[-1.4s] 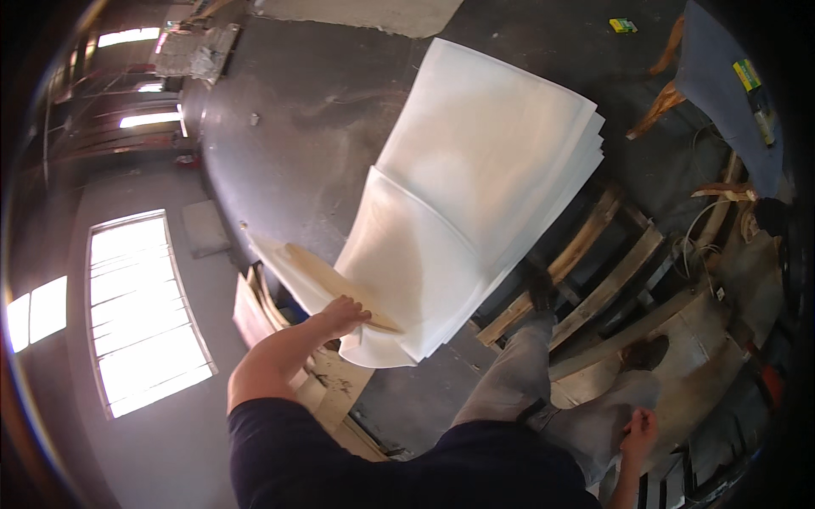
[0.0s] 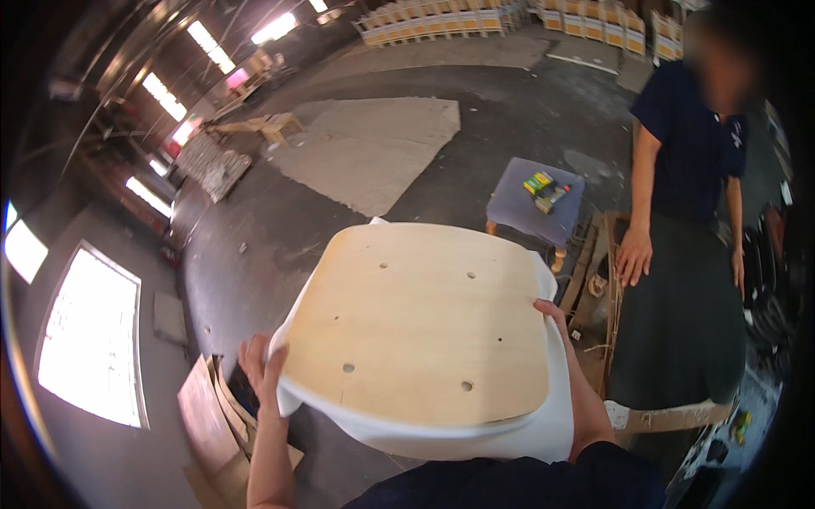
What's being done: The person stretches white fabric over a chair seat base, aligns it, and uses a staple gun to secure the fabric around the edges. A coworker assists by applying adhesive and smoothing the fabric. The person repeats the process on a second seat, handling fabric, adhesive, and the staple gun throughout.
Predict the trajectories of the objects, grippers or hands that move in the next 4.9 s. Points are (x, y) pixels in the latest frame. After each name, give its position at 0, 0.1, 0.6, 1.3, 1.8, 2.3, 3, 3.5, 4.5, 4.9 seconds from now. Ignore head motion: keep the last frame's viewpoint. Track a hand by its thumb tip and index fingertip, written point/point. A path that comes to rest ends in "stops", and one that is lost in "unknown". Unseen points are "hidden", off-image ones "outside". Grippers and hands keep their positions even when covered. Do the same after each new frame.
plywood seat base with white padding: (418, 324) (410, 322) (417, 290) (454, 368) (348, 352) (385, 369) (705, 317) (723, 289) (695, 324) (694, 325)
left hand: (288, 354)/(276, 344) (287, 351)/(269, 340) (324, 382)/(312, 373) (409, 398)/(400, 381) (229, 399)/(238, 380) (262, 409)/(271, 391) (591, 312)/(579, 293) (645, 272)/(641, 276) (627, 350)/(621, 347) (631, 362)/(624, 343)
right hand: (539, 299)/(517, 295) (530, 299)/(509, 294) (507, 272)/(498, 247) (438, 350)/(408, 349) (477, 317)/(468, 315) (516, 348)/(501, 339) (754, 369)/(749, 340) (770, 307)/(759, 293) (735, 359)/(733, 350) (730, 363)/(731, 354)

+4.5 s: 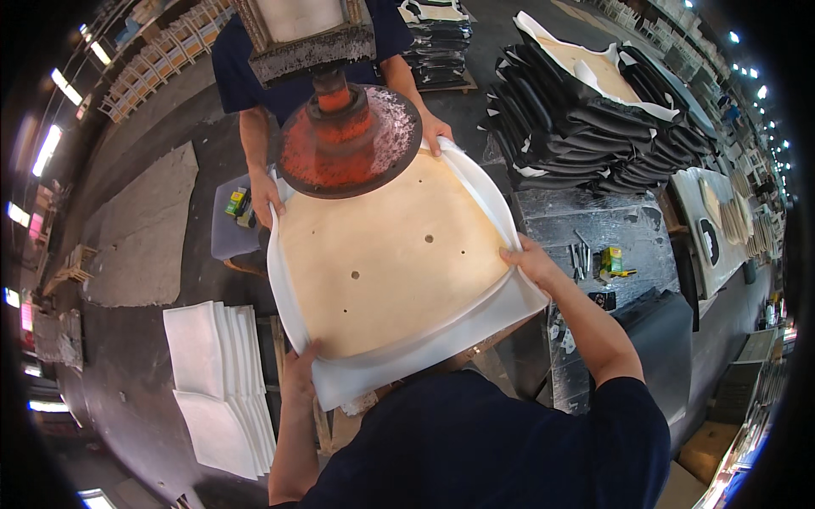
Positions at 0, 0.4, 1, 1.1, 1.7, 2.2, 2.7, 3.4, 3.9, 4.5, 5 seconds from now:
black upholstery cover: hidden hidden hidden hidden hidden (507, 230) (508, 240) (517, 222) (512, 217) (503, 219) (490, 223)
left hand: (317, 340)/(318, 336) (328, 349)/(317, 332) (335, 351)/(307, 335) (334, 351)/(307, 334) (302, 340)/(302, 333) (304, 335)/(300, 338) (300, 337)/(297, 345) (309, 334)/(304, 343) (308, 339)/(304, 349) (304, 338)/(303, 345) (302, 331)/(309, 344)
right hand: (496, 250)/(495, 236) (494, 255)/(496, 241) (500, 262)/(510, 252) (502, 260)/(512, 249) (508, 241)/(509, 242) (494, 243)/(506, 253) (502, 245)/(508, 252) (517, 243)/(521, 247) (511, 249)/(517, 254) (507, 247)/(516, 257) (499, 248)/(512, 260)

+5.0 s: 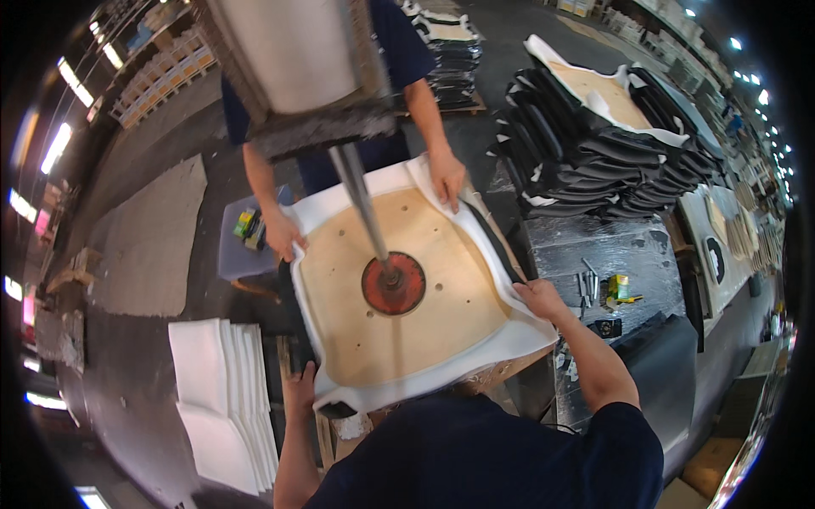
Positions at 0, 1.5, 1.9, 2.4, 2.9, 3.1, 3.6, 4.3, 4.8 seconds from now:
black upholstery cover: (504, 261) (500, 256) (500, 256) (429, 371) (432, 369) (432, 368) (416, 383) (462, 364) (474, 359)
left hand: (312, 357)/(318, 370) (381, 336)/(364, 310) (374, 325)/(358, 301) (406, 397)/(401, 376) (413, 381)/(399, 379) (413, 385)/(398, 385) (412, 388)/(397, 384) (361, 430)/(361, 437) (457, 391)/(467, 395)
right hand: (512, 283)/(524, 295) (447, 299)/(447, 278) (448, 304)/(446, 278) (454, 380)/(450, 366) (446, 360)/(450, 356) (448, 358)/(452, 356) (432, 383)/(435, 376) (493, 372)/(494, 372) (534, 321)/(531, 327)

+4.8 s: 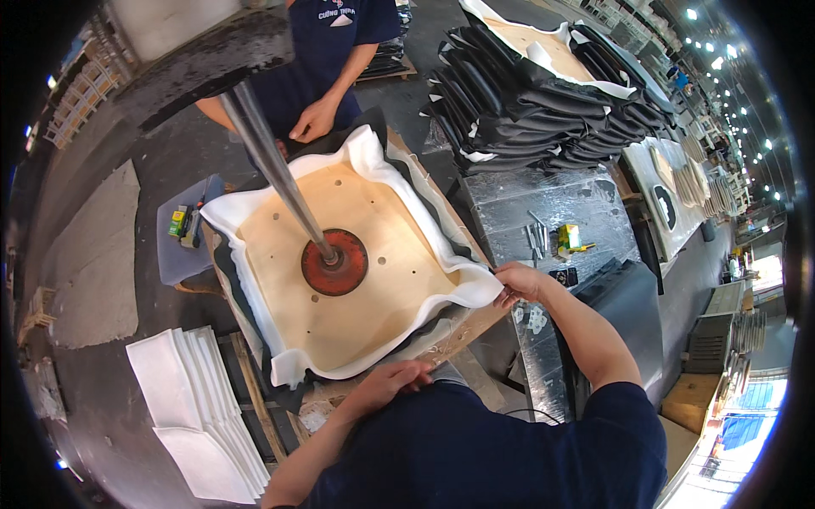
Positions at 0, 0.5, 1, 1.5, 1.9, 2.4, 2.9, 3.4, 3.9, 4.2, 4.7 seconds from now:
plywood seat base with white padding: (341, 267) (335, 273) (335, 269) (327, 276) (334, 269) stops
black upholstery cover: (427, 328) (429, 331) (476, 298) (297, 399) (311, 394) (301, 400) (323, 393) (346, 378) (359, 377) (387, 362) (401, 343)
left hand: (416, 366)/(428, 367) (455, 298)/(478, 320) (460, 291)/(473, 314) (272, 392)/(273, 402) (295, 375)/(306, 403) (285, 386)/(301, 403) (322, 415)/(337, 414) (322, 369)/(354, 383) (323, 375)/(349, 387) (369, 364)/(392, 373) (383, 341)/(406, 354)
right hand: (483, 279)/(481, 286) (465, 301)/(476, 315) (472, 286)/(490, 295) (470, 311)/(477, 330) (302, 377)/(309, 408) (289, 388)/(304, 410) (366, 389)/(357, 368) (364, 374)/(362, 370) (390, 367)/(378, 361) (420, 340)/(406, 334) (423, 330)/(411, 328)

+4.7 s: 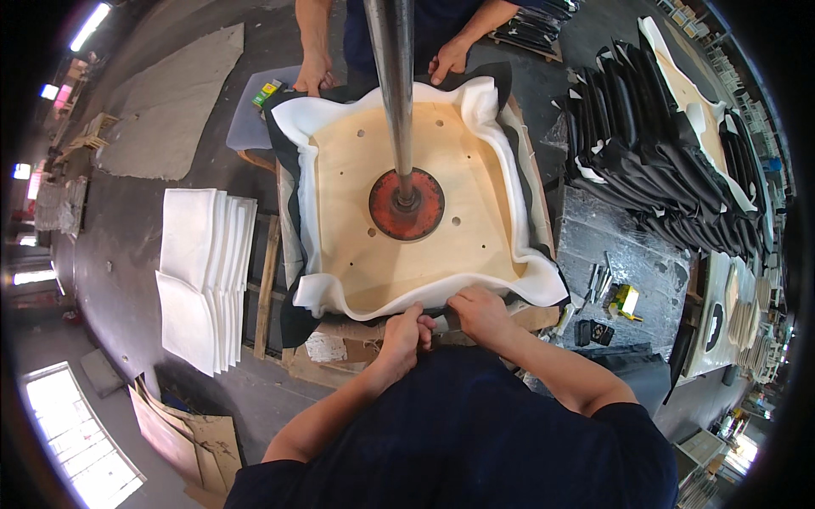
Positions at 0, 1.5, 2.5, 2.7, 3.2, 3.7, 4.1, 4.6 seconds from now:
plywood seat base with white padding: (410, 207) (413, 209) (434, 214) (433, 214) (417, 212) (418, 206) (413, 205) (420, 209)
black upholstery cover: (433, 312) (463, 312) (469, 316) (451, 317) (458, 314) (488, 303) (484, 291) (404, 316)
gray pneumatic staple gun: (570, 309) (570, 309) (570, 309) (573, 310) (570, 325) (537, 386) (508, 351) (496, 303)
left hand: (418, 300)/(432, 324) (445, 300)/(456, 323) (445, 333)/(449, 310) (428, 348)/(432, 323) (435, 330)/(438, 314) (461, 310)/(452, 299) (469, 290)/(460, 286) (471, 291)/(464, 287)
right hand: (460, 312)/(451, 303) (487, 319)/(480, 308) (556, 331)/(561, 329) (560, 315)/(571, 315) (561, 324)/(574, 316) (525, 371)/(535, 358) (495, 348)/(499, 340) (489, 308)/(496, 311)

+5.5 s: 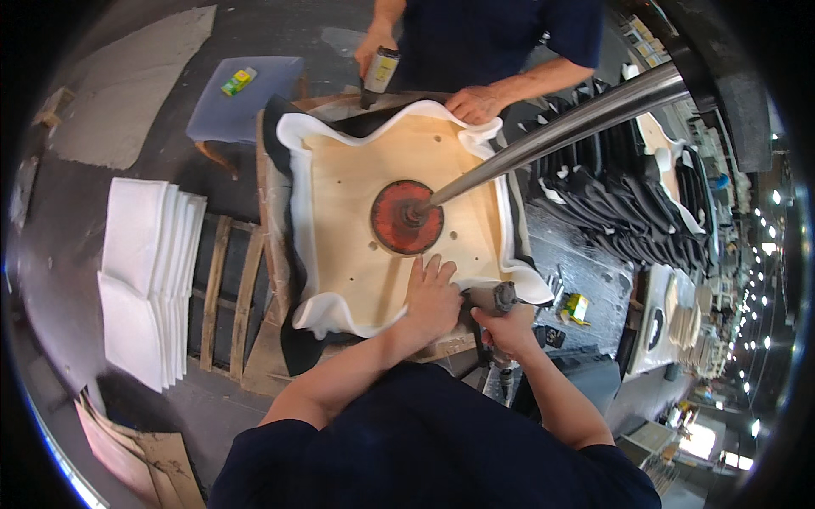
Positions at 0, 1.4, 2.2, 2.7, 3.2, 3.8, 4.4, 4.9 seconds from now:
black upholstery cover: (350, 341) (395, 316) (387, 321) (460, 303) (455, 307) (456, 306) (451, 307) (444, 310)
gray pneumatic staple gun: (492, 307) (442, 339) (408, 329) (490, 347) (490, 313) (490, 312) (485, 314) (477, 313)
left hand: (464, 302)/(459, 294) (385, 312)/(373, 312) (384, 309)/(374, 310) (448, 314)/(444, 294) (452, 303)/(448, 295) (448, 306)/(443, 299) (445, 310)/(439, 301) (442, 307)/(435, 301)
right hand: (473, 309)/(479, 312) (427, 343)/(434, 338) (386, 331)/(398, 329) (463, 340)/(469, 335) (469, 315)/(474, 327) (467, 318)/(476, 320) (461, 316)/(470, 320) (453, 319)/(464, 321)

